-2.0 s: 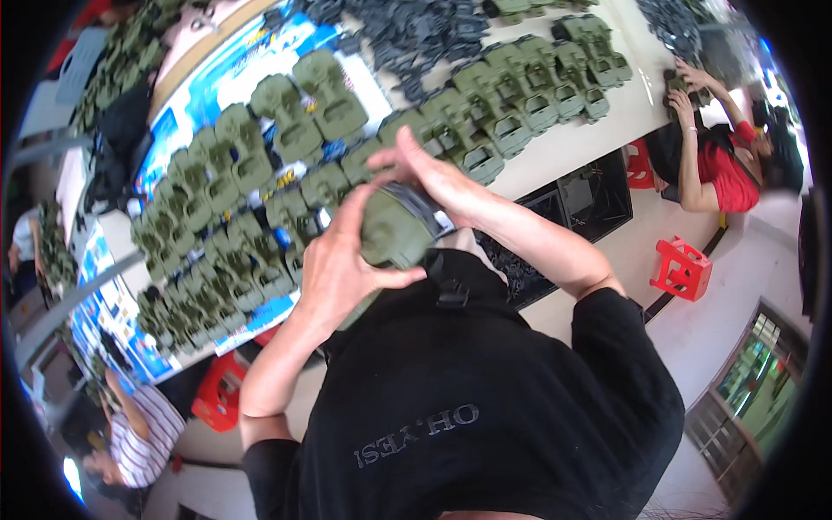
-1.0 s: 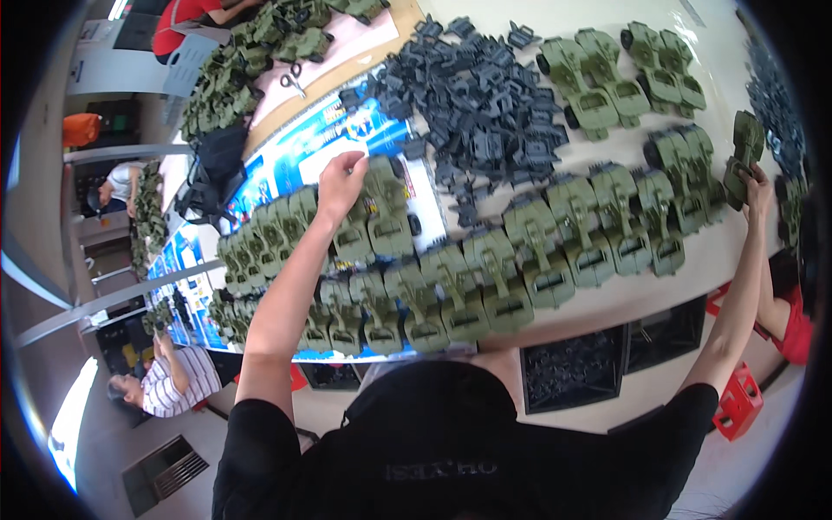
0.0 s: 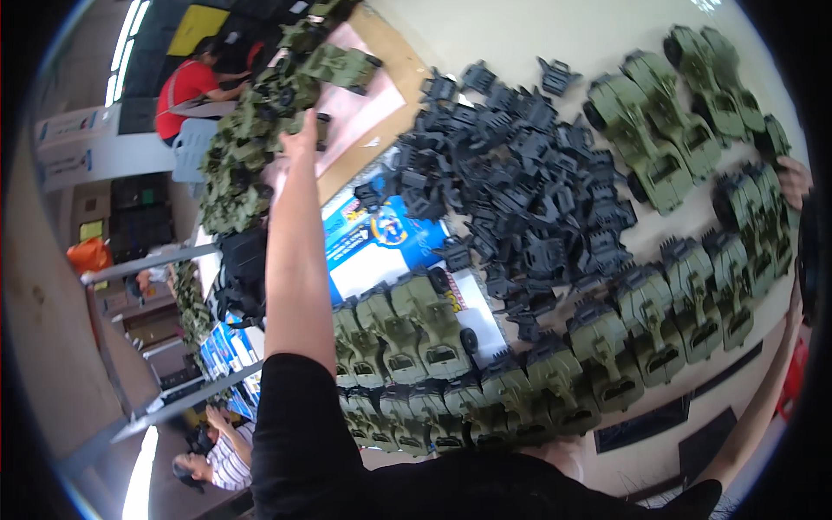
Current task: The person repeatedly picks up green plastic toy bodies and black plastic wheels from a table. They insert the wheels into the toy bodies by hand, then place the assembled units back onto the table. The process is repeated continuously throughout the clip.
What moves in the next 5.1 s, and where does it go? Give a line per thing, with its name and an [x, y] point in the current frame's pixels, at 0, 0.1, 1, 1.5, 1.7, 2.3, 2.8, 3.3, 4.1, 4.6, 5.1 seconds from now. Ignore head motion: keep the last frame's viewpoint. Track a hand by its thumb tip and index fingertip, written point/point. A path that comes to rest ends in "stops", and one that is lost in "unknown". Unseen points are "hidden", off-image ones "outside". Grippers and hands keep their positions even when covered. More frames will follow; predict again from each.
green toy car: [306, 130] [310, 129] [449, 448] [427, 436] [402, 418] [430, 469] [434, 480] [441, 487] [448, 495] [443, 497] [443, 504]
black plastic bumper piece: hidden hidden hidden hidden hidden [622, 217] [464, 466] [469, 467] [472, 481] [481, 485] [497, 485]
left hand: [313, 111]/[281, 137] [313, 116]/[290, 133] [411, 473]/[419, 424] [396, 434]/[432, 411] [375, 411]/[408, 396] [439, 491]/[424, 418] [456, 503]/[431, 439] [463, 509]/[437, 446] [462, 516]/[458, 462] outside/[457, 459] outside/[465, 469]

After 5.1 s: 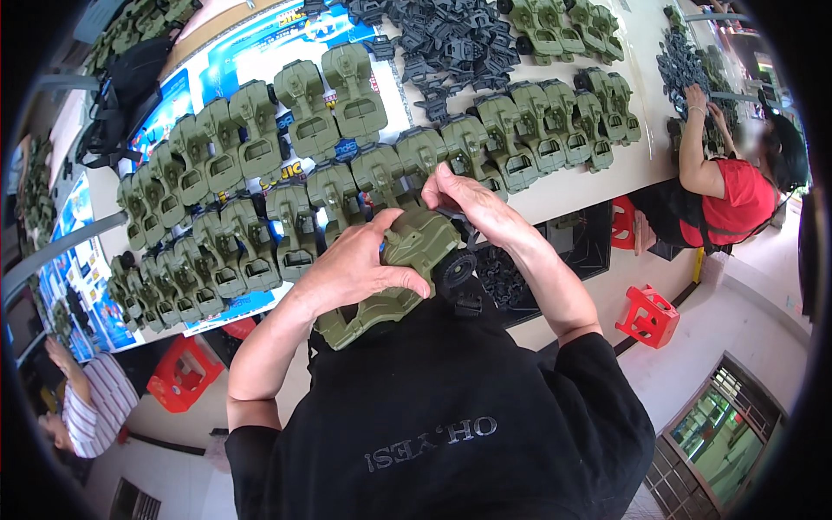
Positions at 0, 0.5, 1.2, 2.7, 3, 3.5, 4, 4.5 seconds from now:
green toy car: [394, 270] [400, 280] [414, 280] [389, 315] [403, 312] [400, 313] [397, 242] [480, 165]
black plastic bumper piece: [455, 221] [449, 230] [458, 233] [426, 280] [439, 294] [436, 308] [408, 182] [402, 106]
left hand: [432, 293]/[406, 224] [426, 300]/[404, 235] [436, 299]/[404, 230] [388, 345]/[378, 264] [404, 354]/[388, 264] [395, 357]/[381, 263] [342, 244]/[390, 201] [407, 155]/[402, 140]
right hand: [444, 164]/[434, 206] [434, 174]/[393, 212] [444, 172]/[387, 211] [403, 216]/[368, 255] [418, 220]/[383, 262] [395, 233]/[369, 271] [435, 146]/[380, 165] [474, 181]/[501, 120]

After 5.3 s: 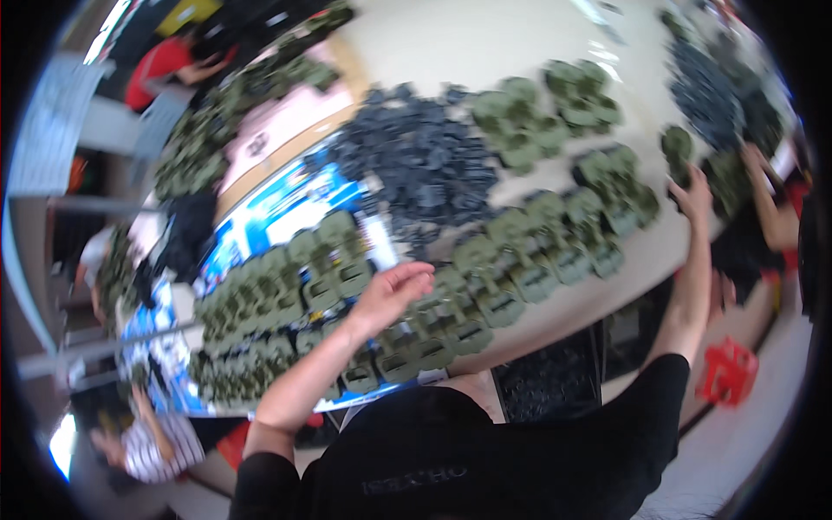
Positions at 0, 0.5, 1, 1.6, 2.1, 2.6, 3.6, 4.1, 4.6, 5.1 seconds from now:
green toy car: [677, 153] [650, 154] hidden hidden [715, 184] stops
green toy car: hidden hidden [238, 101] [289, 227] [334, 334] [331, 385] [336, 402] [350, 406] [340, 414] [360, 415]
black plastic bumper piece: hidden hidden hidden [450, 106] [437, 217] [360, 350] [377, 354] [380, 381] [379, 360] [383, 402]
left hand: [423, 277]/[430, 268] [257, 189]/[258, 191] [242, 117]/[225, 96] [275, 279]/[269, 241] [323, 381]/[331, 357] [343, 416]/[317, 366] [352, 427]/[320, 351] [372, 432]/[348, 359] [355, 435]/[346, 362] [380, 446]/[353, 377]
right hand: [673, 185]/[687, 163] [652, 188]/[657, 166] [522, 244]/[518, 226] [445, 108]/[454, 107] [436, 210]/[437, 198] [367, 335]/[359, 319] [363, 353]/[362, 341] [383, 394]/[374, 369] [399, 372]/[385, 335] [375, 362]/[383, 381]

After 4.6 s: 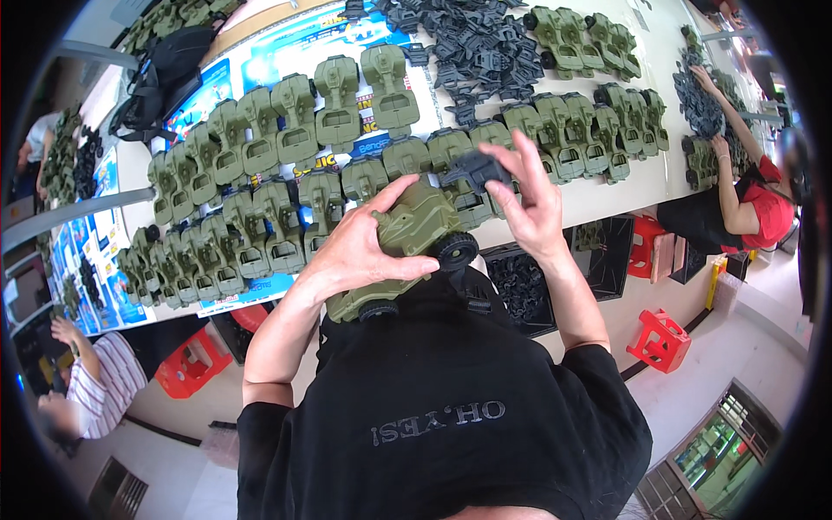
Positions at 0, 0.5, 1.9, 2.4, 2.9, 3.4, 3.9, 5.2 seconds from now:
green toy car: [403, 247] [431, 247] [411, 269] [411, 258] [417, 252] [416, 282] [396, 242] [683, 190]
black plastic bumper piece: [474, 172] [473, 225] [463, 259] [464, 225] [470, 227] [470, 272] [436, 229] hidden
left hand: [435, 271]/[415, 179] [452, 294]/[427, 195] [430, 308]/[416, 229] [440, 289]/[425, 209] [446, 284]/[420, 203] [434, 320]/[423, 242] [399, 291]/[406, 191] [592, 159]/[591, 130]
right hand: [492, 191]/[501, 137] [483, 167]/[471, 201] [447, 178]/[404, 216] [429, 177]/[405, 205] [436, 180]/[416, 203] [441, 208]/[418, 242] [435, 156]/[397, 191] [675, 206]/[679, 208]

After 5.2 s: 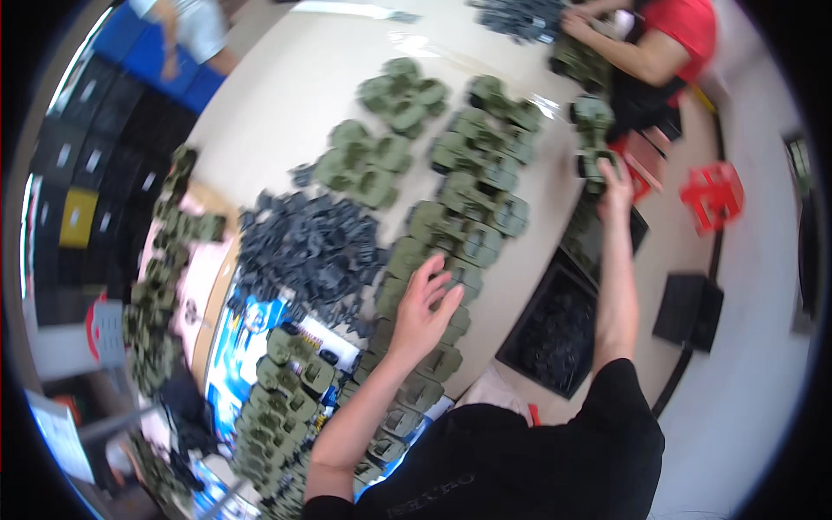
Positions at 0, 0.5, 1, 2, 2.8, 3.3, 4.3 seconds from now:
green toy car: [594, 140] [584, 66] [584, 66] [584, 66] [584, 66] [584, 66] hidden
green toy car: [200, 227] [200, 227] [194, 218] [287, 441] [346, 456] [345, 464] [362, 469]
black plastic bumper piece: hidden hidden hidden hidden hidden [352, 211] [380, 451]
left hand: [460, 289]/[441, 253] [206, 246]/[197, 259] [206, 214]/[204, 220] [344, 441]/[322, 417] [382, 461]/[336, 424] [372, 469]/[343, 424] [397, 476]/[348, 441]
right hand: [603, 163]/[609, 152] [572, 95]/[579, 90] [538, 143]/[531, 131] [343, 418]/[320, 380] [323, 218]/[340, 203] [340, 209]/[344, 205] [365, 449]/[365, 437]

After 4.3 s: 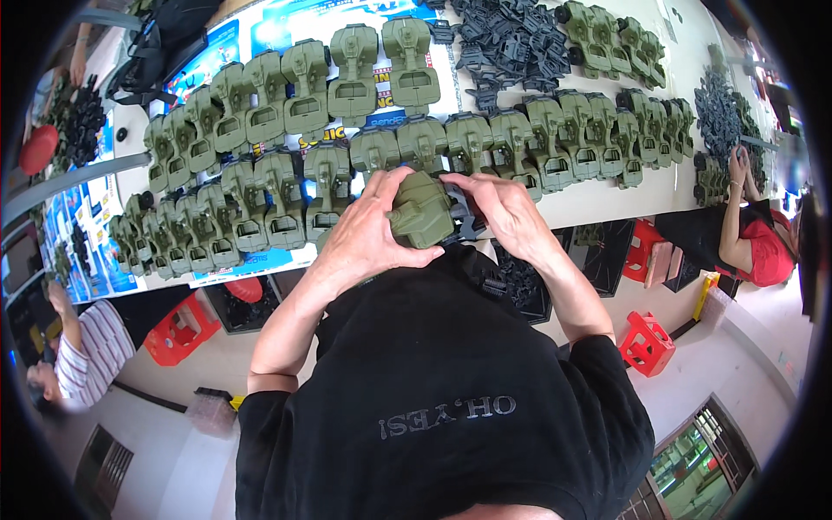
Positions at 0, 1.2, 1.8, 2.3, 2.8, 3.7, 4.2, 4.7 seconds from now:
green toy car: [413, 214] [408, 247] [422, 243] [441, 283] [427, 254] [424, 207] [437, 144] [655, 164]
black plastic bumper piece: [463, 208] [463, 186] [468, 207] [486, 273] [460, 246] [430, 145] [410, 86] [675, 135]
left hand: [436, 255]/[408, 172] [451, 237]/[424, 194] [456, 266]/[411, 193] [451, 320]/[450, 233] [432, 293]/[438, 203] [461, 247]/[475, 202] [418, 139]/[383, 93] [608, 174]/[595, 103]
right hand: [462, 189]/[451, 181] [482, 191]/[450, 172] [483, 190]/[462, 190] [469, 208]/[440, 240] [451, 176]/[415, 200] [505, 127]/[466, 155] [475, 213]/[516, 165] [625, 186]/[653, 190]

